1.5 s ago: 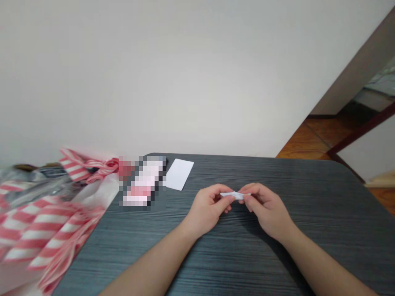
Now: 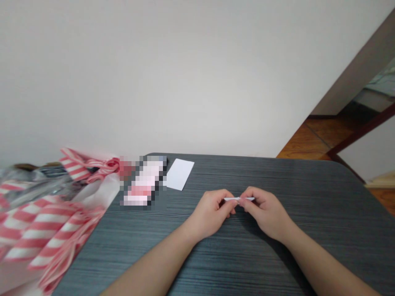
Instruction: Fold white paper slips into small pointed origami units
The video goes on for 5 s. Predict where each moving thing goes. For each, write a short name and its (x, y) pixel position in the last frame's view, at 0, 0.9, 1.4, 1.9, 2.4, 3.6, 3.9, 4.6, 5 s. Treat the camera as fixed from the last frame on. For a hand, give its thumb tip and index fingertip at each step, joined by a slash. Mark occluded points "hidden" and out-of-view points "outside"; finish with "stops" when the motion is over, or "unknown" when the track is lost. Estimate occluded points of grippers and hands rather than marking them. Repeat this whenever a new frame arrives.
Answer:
left hand: (238, 202)/(235, 212) (238, 202)/(237, 212) (237, 199)/(235, 212) (237, 198)/(236, 208) (231, 193)/(230, 208) (237, 202)/(235, 217) (237, 198)/(235, 213) (239, 204)/(244, 204) (239, 202)/(242, 200)
right hand: (241, 201)/(241, 207) (241, 203)/(243, 212) (241, 201)/(244, 211) (247, 195)/(245, 207) (246, 196)/(246, 205) (241, 203)/(243, 213) (241, 204)/(245, 212) (241, 201)/(243, 206) (241, 200)/(241, 204)

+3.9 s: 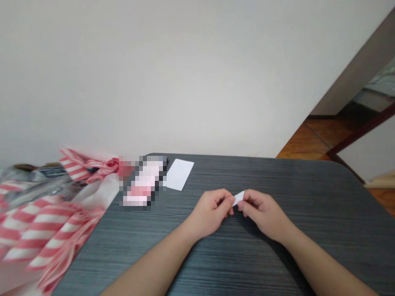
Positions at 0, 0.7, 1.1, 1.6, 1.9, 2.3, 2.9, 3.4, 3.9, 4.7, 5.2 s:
left hand: (235, 198)/(233, 213) (237, 204)/(242, 204) (237, 201)/(240, 199) (237, 206)/(241, 204) (237, 204)/(239, 203) (238, 205)/(242, 203) (237, 203)/(241, 203) (237, 202)/(241, 203) (236, 200)/(242, 198) (225, 190)/(229, 193) (225, 191)/(227, 196)
right hand: (239, 204)/(244, 212) (239, 201)/(242, 206) (239, 200)/(240, 204) (241, 202)/(238, 202) (241, 201)/(238, 202) (240, 202)/(241, 208) (241, 201)/(244, 209) (241, 201)/(245, 210) (243, 196)/(241, 199) (249, 192)/(243, 194) (245, 197)/(241, 198)

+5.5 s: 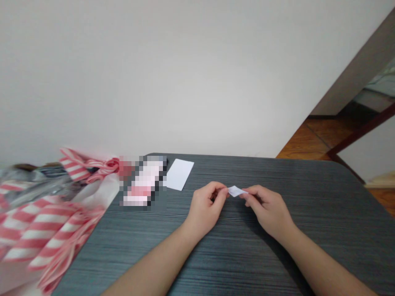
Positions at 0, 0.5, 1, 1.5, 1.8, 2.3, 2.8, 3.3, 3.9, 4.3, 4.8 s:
left hand: (226, 191)/(228, 194) (229, 194)/(230, 190) (228, 195)/(231, 191) (231, 196)/(236, 199) (233, 198)/(236, 202) (229, 195)/(232, 200) (229, 195)/(231, 203) (230, 196)/(233, 201) (231, 198)/(235, 205) stops
right hand: (244, 194)/(240, 196) (244, 195)/(240, 197) (244, 195)/(239, 196) (245, 193)/(243, 196) (244, 196)/(242, 199) (244, 200)/(238, 200) (242, 199)/(236, 199) (241, 199)/(232, 198) (241, 199)/(238, 202) stops

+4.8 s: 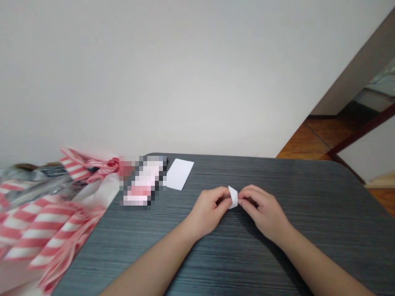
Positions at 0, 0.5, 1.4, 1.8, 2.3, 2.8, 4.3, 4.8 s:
small white folded paper boat: (234, 197) (234, 197) (234, 204) (235, 196) (235, 197) (241, 185) (288, 166) (288, 166)
left hand: (231, 199)/(235, 205) (231, 199)/(236, 204) (236, 206)/(239, 208) (232, 198)/(236, 198) (231, 197)/(235, 201) (228, 191)/(229, 181) (183, 178)/(177, 180) (183, 177)/(179, 182)
right hand: (241, 199)/(238, 204) (242, 199)/(238, 203) (240, 201)/(235, 200) (245, 196)/(240, 193) (244, 199)/(239, 199) (255, 188)/(249, 189) (285, 173)/(285, 169) (256, 187)/(253, 182)

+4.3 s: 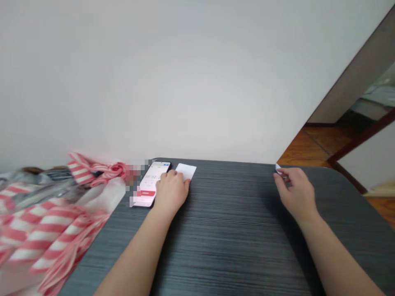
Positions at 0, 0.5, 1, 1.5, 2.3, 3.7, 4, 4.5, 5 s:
white paper slip: (184, 173) (184, 173) (189, 167) (239, 192) (239, 196) (244, 202) (244, 204) (244, 201) (242, 198)
left hand: (187, 179)/(182, 181) (187, 178)/(183, 183) (183, 169)/(183, 169) (230, 189)/(229, 192) (232, 189)/(230, 185) (237, 197)/(231, 206) (237, 199)/(231, 208) (237, 196)/(232, 205) (234, 193)/(232, 202)
right hand: (276, 176)/(277, 172) (252, 188)/(249, 184) (253, 187)/(250, 183) (243, 192)/(237, 190) (251, 192)/(241, 190) (241, 192)/(240, 198) (240, 193)/(239, 199) (243, 191)/(244, 201) (246, 191)/(248, 201)

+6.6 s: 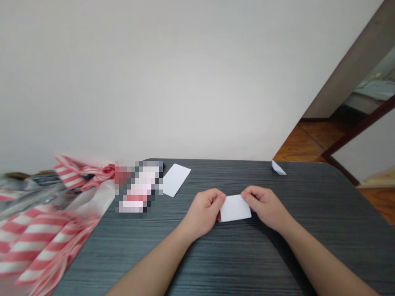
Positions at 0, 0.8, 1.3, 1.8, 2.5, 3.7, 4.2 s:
white paper slip: (235, 208) (234, 203) (233, 199) (234, 202) (236, 199) (237, 209) (238, 210)
left hand: (227, 196)/(226, 208) (228, 196)/(227, 207) (227, 195)/(226, 194) (228, 197)/(227, 195) (230, 198)/(231, 209) (232, 205)/(235, 219) (232, 205)/(234, 219)
right hand: (242, 195)/(246, 205) (238, 198)/(237, 197) (240, 198)/(237, 191) (244, 198)/(236, 198) (239, 199)/(235, 195) (234, 200)/(233, 207) (234, 200)/(234, 206)

